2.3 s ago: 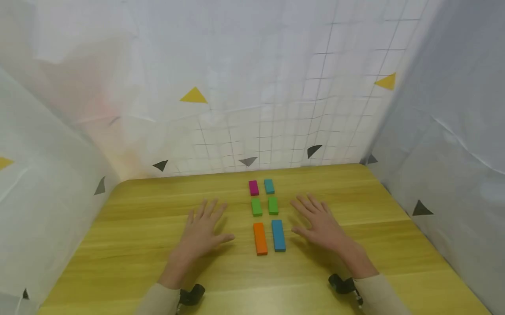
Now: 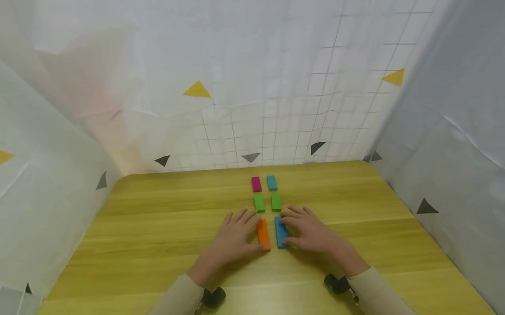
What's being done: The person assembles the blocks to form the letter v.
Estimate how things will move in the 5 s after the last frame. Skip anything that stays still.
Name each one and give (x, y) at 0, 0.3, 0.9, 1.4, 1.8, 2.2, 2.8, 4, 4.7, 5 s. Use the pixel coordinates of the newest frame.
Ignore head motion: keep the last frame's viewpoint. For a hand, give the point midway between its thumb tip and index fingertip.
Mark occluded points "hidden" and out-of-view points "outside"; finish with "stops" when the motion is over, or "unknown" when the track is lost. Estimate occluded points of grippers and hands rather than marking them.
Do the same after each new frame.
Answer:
left hand: (271, 233) (271, 234) (271, 236) (271, 238) (271, 240) (271, 240) (268, 238) (269, 239) (269, 246) (271, 248)

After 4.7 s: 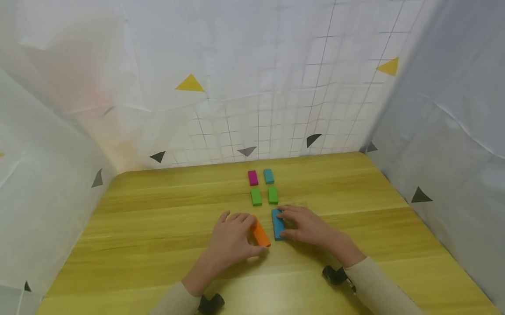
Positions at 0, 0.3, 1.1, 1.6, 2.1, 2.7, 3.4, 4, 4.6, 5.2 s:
long orange block: (260, 234) (263, 236) (262, 241) (263, 244) (263, 246) stops
left hand: (266, 239) (268, 241) (267, 245) stops

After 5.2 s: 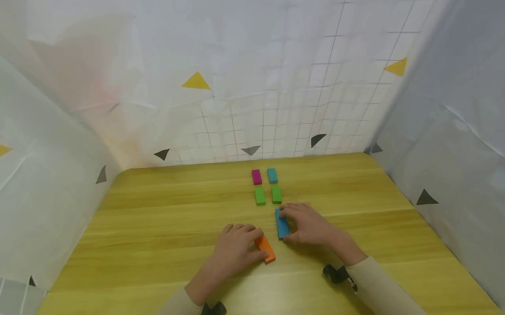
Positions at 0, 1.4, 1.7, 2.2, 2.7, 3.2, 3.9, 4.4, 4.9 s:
long blue block: (282, 224) (284, 223) (287, 223) (289, 227) (290, 231) (288, 237) (285, 240) stops
right hand: (286, 229) (288, 230) (290, 231) (293, 235) (294, 238) (292, 244) (289, 248) stops

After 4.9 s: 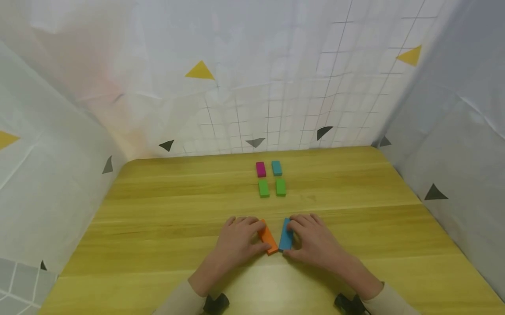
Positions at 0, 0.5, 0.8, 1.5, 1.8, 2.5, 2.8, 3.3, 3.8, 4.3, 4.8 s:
left hand: (274, 239) (273, 239) (271, 241) (270, 241) (269, 238) (277, 243) (283, 248) (289, 254) (292, 257) stops
right hand: (291, 243) (291, 243) (291, 241) (294, 238) (294, 236) (300, 225) (297, 222) (297, 217) (296, 215) (298, 214) (300, 209)

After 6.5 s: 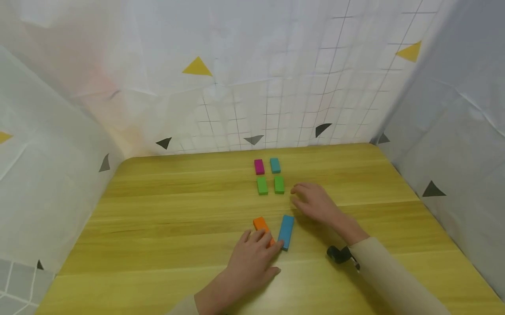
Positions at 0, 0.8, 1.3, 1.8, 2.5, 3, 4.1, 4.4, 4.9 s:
short green block: (279, 185) (279, 185) (279, 185) (278, 185) (279, 185) (280, 186) (286, 189) (287, 193) (290, 196)
right hand: (297, 197) (291, 188) (287, 185) (285, 187) (285, 188) (285, 187) (293, 192) (294, 195) (296, 199)

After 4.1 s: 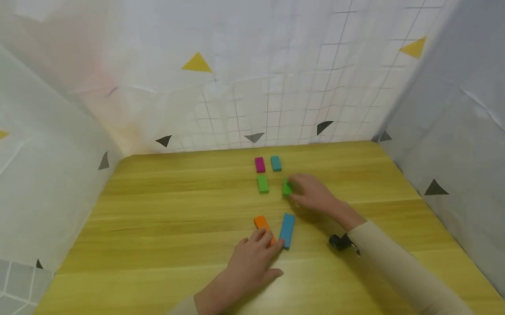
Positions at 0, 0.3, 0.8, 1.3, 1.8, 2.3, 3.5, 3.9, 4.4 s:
short green block: (287, 188) (288, 192) (291, 195) (291, 199) (292, 203) stops
right hand: (294, 190) (295, 193) (298, 198) (298, 203) (299, 207) stops

